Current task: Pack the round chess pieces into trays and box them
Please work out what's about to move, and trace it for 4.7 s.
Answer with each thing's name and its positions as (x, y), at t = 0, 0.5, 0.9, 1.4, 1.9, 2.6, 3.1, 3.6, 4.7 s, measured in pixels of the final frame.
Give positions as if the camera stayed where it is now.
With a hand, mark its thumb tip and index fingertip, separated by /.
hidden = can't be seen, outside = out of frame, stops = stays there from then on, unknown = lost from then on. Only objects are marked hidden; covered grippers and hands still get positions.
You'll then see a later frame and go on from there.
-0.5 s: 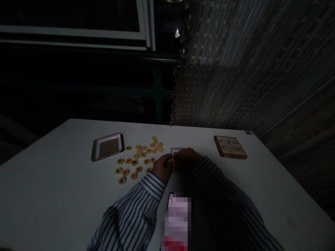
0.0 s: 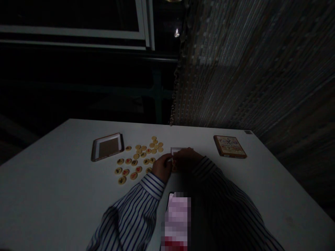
left hand: (169, 163)/(173, 156) (169, 162)/(173, 155) (165, 155)/(166, 151) (152, 152)/(152, 149) (132, 165)/(131, 161) (107, 171)/(108, 166) (125, 174)/(124, 168) (135, 179)/(132, 172) (134, 178)/(133, 172)
right hand: (176, 163)/(176, 161) (177, 162)/(177, 161) (181, 151)/(178, 149) (187, 153)/(183, 148) (180, 169)/(178, 165) (180, 170)/(178, 166) (166, 168)/(163, 164) (140, 175)/(140, 173) (143, 176)/(140, 175)

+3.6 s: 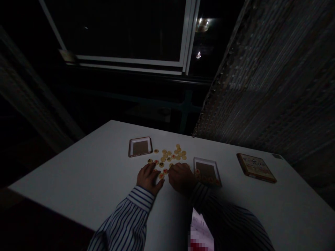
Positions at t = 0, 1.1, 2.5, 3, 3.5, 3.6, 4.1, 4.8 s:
round wooden chess piece with red character: (162, 176) (160, 175) (179, 172) (186, 169) (194, 164) (195, 163) (197, 165) (199, 166)
left hand: (161, 180)/(159, 172) (162, 178)/(160, 173) (184, 176)/(179, 170) (192, 172)/(187, 168) (200, 166)/(194, 162) (200, 166)/(195, 161) (200, 167)/(196, 164) (199, 166)/(196, 165)
right hand: (170, 175)/(169, 174) (171, 177)/(168, 176) (199, 166)/(195, 162) (204, 166)/(200, 163) (208, 165)/(204, 161) (208, 165)/(204, 161) (207, 164)/(204, 160) (200, 167)/(199, 168)

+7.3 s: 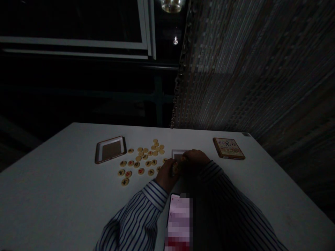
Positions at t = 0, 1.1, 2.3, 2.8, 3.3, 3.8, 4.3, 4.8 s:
right hand: (183, 160)/(185, 160) (182, 163)/(185, 163) (181, 166)/(183, 165) (181, 167)/(183, 165) (180, 167)/(183, 164) (180, 166)/(183, 165) (184, 165)/(184, 162) (193, 159)/(190, 158)

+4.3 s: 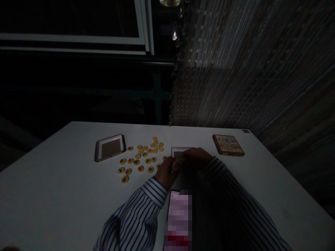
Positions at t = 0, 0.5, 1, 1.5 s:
left hand: (177, 169)/(177, 159) (177, 170)/(176, 158) (169, 161)/(168, 155) (171, 162)/(172, 161)
right hand: (184, 162)/(184, 159) (192, 156)/(189, 155) (193, 154)/(190, 154) (192, 153)/(189, 151)

